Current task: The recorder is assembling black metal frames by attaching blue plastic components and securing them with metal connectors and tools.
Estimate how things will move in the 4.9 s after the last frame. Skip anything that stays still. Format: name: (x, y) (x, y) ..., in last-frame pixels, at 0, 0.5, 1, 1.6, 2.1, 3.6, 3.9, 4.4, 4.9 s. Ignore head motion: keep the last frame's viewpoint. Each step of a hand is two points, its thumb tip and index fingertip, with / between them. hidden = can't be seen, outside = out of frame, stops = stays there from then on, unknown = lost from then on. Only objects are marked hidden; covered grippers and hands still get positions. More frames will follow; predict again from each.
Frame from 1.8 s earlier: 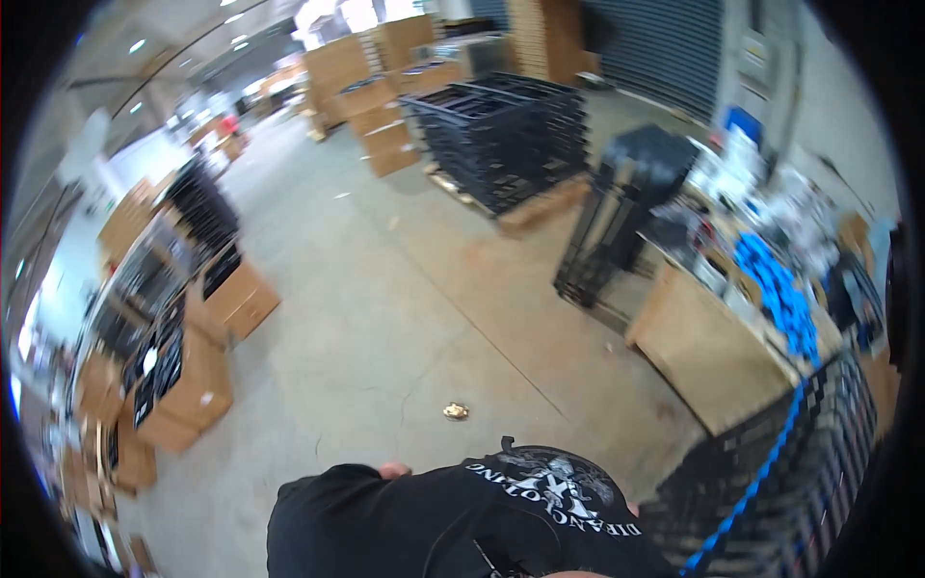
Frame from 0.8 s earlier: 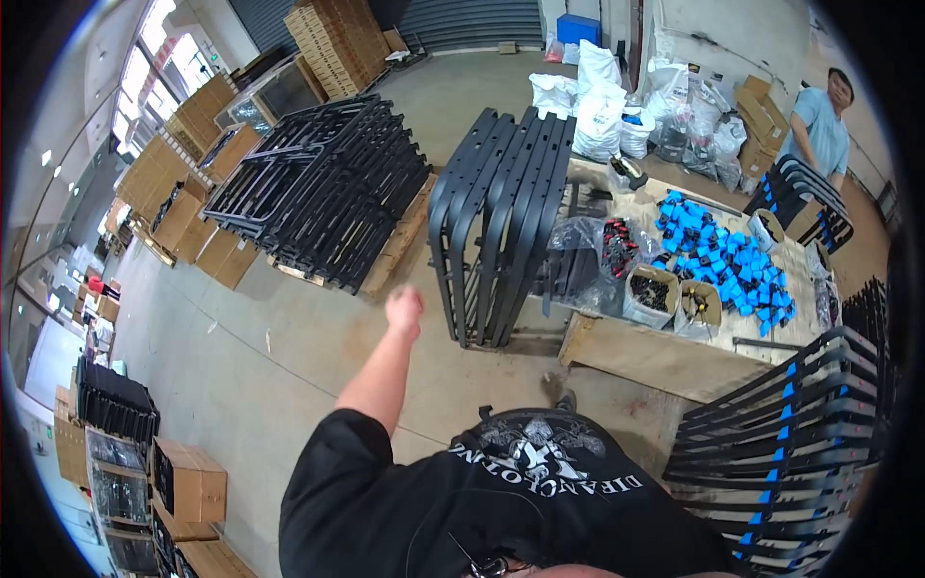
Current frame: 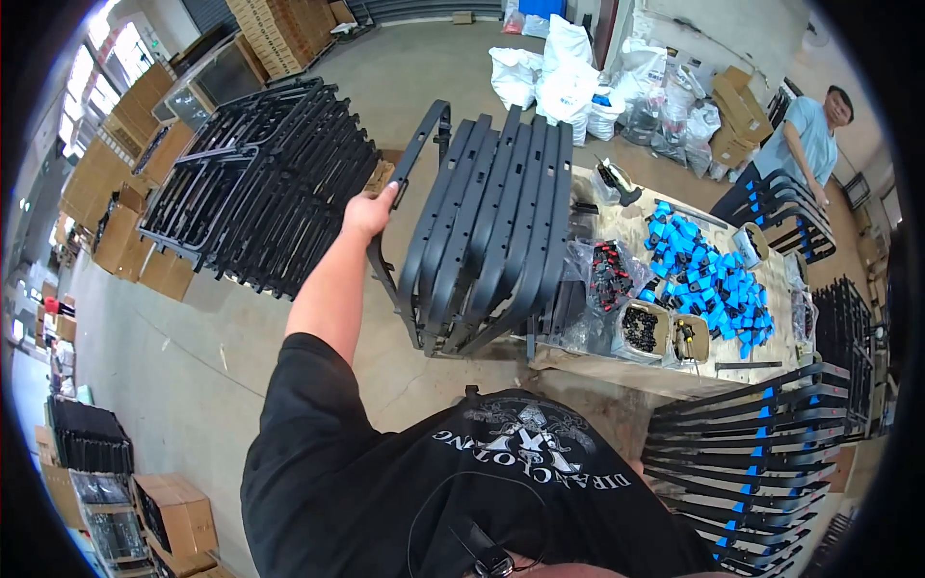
black metal frame: (402, 181) (317, 223) (335, 400) (356, 457) (320, 379) (651, 369) (660, 334) stops
left hand: (393, 189)/(382, 205) (273, 259)/(291, 279) (386, 476)/(413, 469) (428, 506)/(460, 490) (377, 451)/(398, 440) (583, 332)/(588, 346) (596, 297)/(596, 313) (677, 320)/(648, 323) (680, 321)/(651, 322)
right hand: (618, 440)/(616, 445) (585, 456)/(590, 457) (624, 462)/(625, 464) (504, 514)/(487, 487) (434, 440)/(428, 419) (750, 386)/(755, 386) (747, 360)/(753, 356) (685, 380)/(690, 371) (630, 330)/(628, 325)

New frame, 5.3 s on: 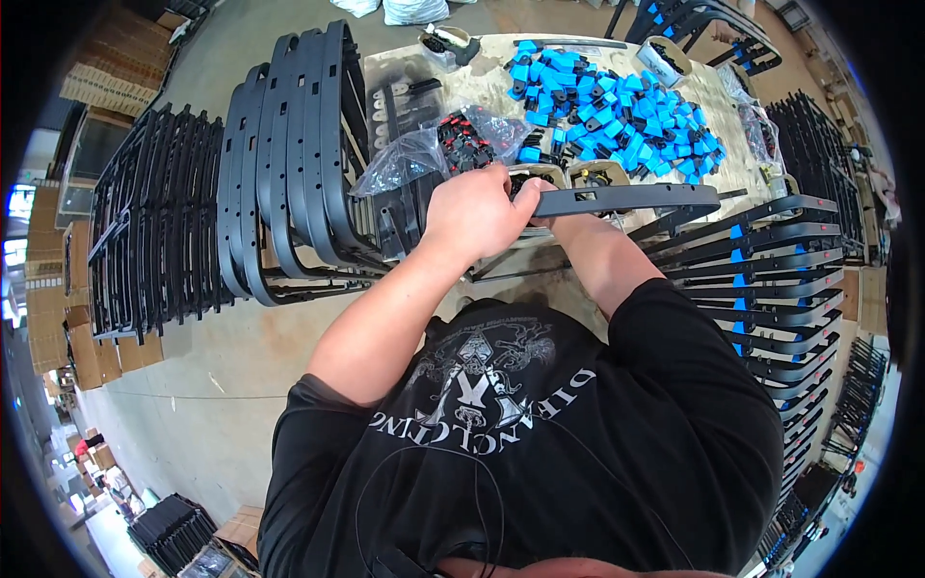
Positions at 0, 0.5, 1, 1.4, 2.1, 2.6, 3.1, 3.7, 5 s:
black metal frame: (561, 202) (558, 200) (590, 198) (660, 193) stops
handful of black bolts and nuts: hidden hidden hidden hidden hidden hidden hidden (648, 241) (618, 283)
left hand: (533, 187)/(500, 199) (533, 188)/(501, 200) (517, 187)/(491, 189) (596, 248)/(597, 237) (591, 193)/(584, 194) (591, 201)/(583, 187) (547, 198)/(538, 193) (646, 245)/(634, 247) (612, 298)/(613, 292)
right hand: (509, 193)/(504, 190) (530, 185)/(523, 184) (550, 193)/(548, 203) (649, 245)/(661, 264) (674, 296)/(675, 306) (666, 310)/(661, 325) (671, 311)/(665, 321) (669, 249)/(652, 264) (632, 301)/(624, 294)

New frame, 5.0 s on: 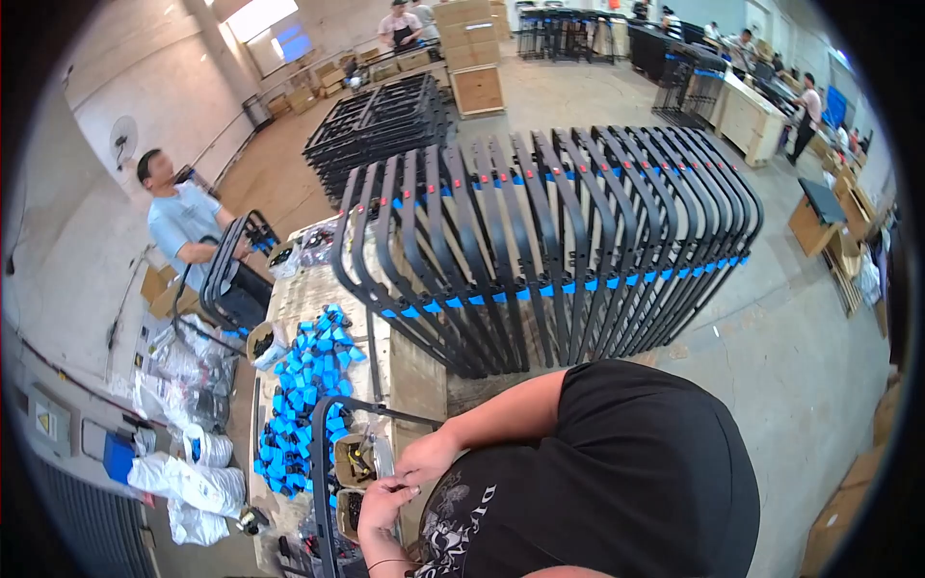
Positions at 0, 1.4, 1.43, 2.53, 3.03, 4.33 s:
blue plastic latch: hidden hidden hidden (403, 433) (416, 410) (393, 410)
handful of black bolts and nuts: (400, 487) (401, 371) (402, 370) (400, 387) stops
left hand: (416, 489)/(415, 483) (336, 438)/(327, 444) (327, 439)/(316, 445) (402, 426)/(400, 422) (412, 407)/(410, 407) (404, 411)/(407, 413)
right hand: (410, 482)/(413, 480) (384, 365)/(411, 369) (385, 363)/(413, 366) (386, 391)/(395, 390) (386, 388)/(402, 393) (371, 390)/(391, 395)

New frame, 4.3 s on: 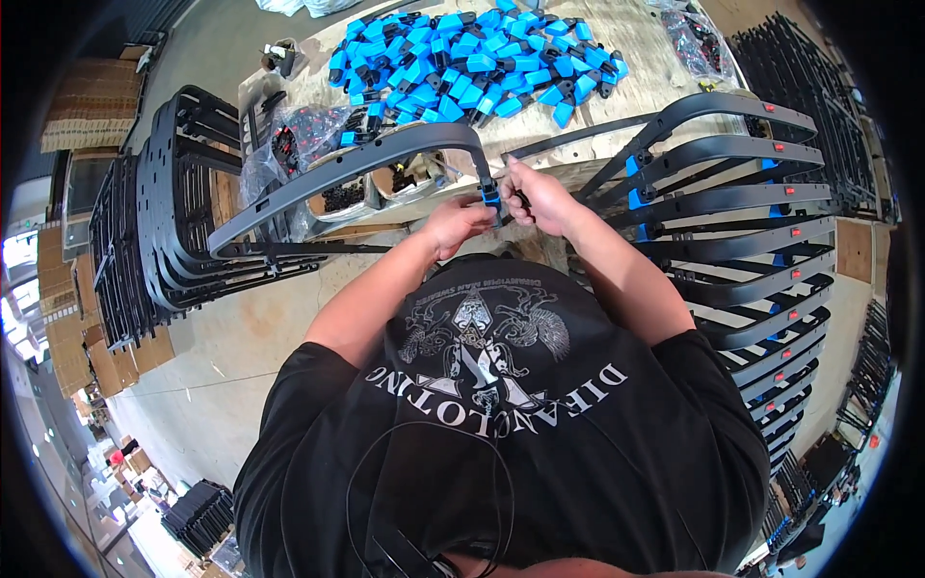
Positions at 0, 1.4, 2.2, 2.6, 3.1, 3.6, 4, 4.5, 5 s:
blue plastic latch: hidden hidden hidden hidden hidden hidden (563, 113) (509, 109) (544, 163)
left hand: (492, 210)/(492, 207) (477, 181)/(480, 192) (475, 179)/(475, 194) (474, 194)/(472, 187) (477, 178)/(480, 188) (478, 187)/(479, 194) (471, 205)/(464, 200) (426, 248)/(423, 245) (378, 257)/(381, 257)
right hand: (510, 162)/(509, 195) (496, 187)/(505, 185) (494, 189)/(504, 185) (494, 190)/(503, 187) (496, 189)/(506, 186) (497, 189)/(507, 185) (512, 162)/(513, 164) (514, 94)/(524, 108) (558, 140)/(540, 154)

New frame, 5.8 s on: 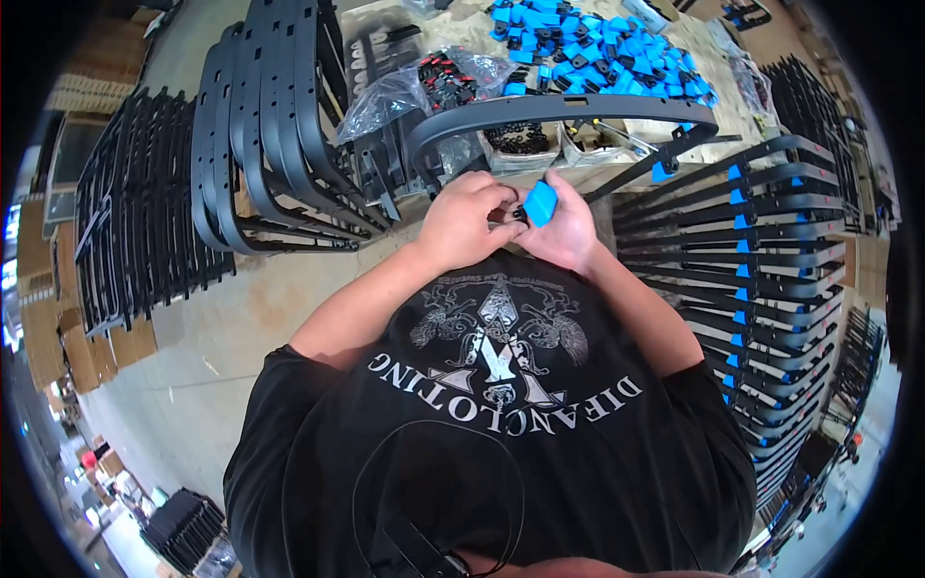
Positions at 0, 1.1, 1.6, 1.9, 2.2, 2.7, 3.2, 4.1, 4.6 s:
blue plastic latch: (536, 205) (439, 214) (440, 214) (441, 215) (437, 204) hidden hidden (442, 199) (442, 198)
left hand: (519, 231)/(515, 204) (411, 198)/(418, 203) (423, 193)/(427, 200) (432, 195)/(435, 206) (431, 215)/(427, 195) (455, 227)/(457, 211) (449, 219)/(446, 207) (433, 198)/(423, 207) (433, 198)/(423, 208)
right hand: (550, 169)/(509, 189) (435, 232)/(443, 216) (438, 221)/(439, 203) (441, 220)/(439, 213) (452, 212)/(450, 204) (478, 179)/(448, 197) (451, 211)/(446, 216) (448, 183)/(453, 204) (448, 182)/(449, 199)

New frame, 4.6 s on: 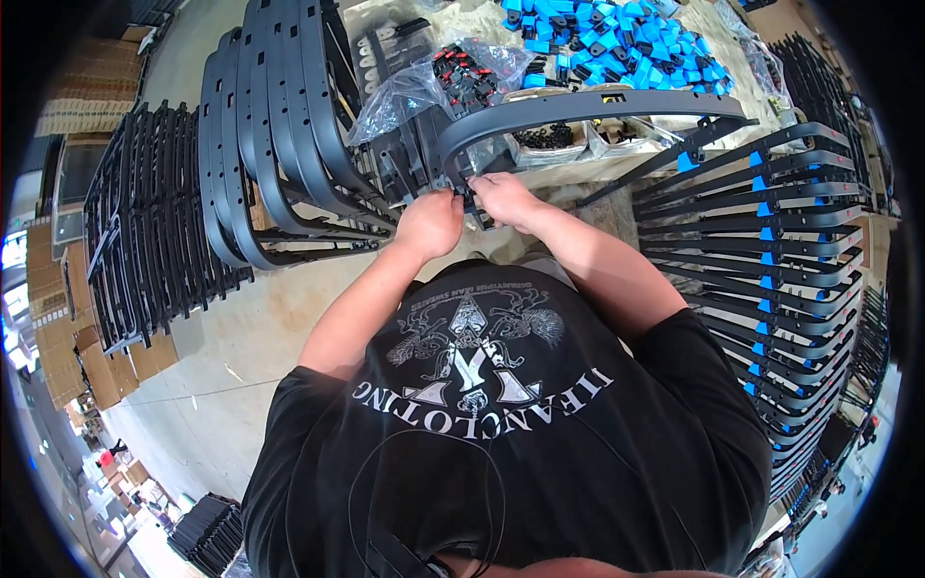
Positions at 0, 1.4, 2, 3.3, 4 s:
metal ratchet wrench: hidden hidden (594, 195) (561, 246) (507, 207)
yellow-handled hex key: hidden (607, 95) (536, 167) (429, 192) (433, 192)
left hand: (459, 199)/(448, 209) (452, 208)/(442, 210) (552, 178)/(556, 165) (437, 195)/(423, 196) (439, 190)/(436, 190)
right hand: (472, 181)/(473, 199) (639, 124)/(639, 114) (603, 220)/(608, 222) (551, 263)/(555, 266) (498, 221)/(507, 217)

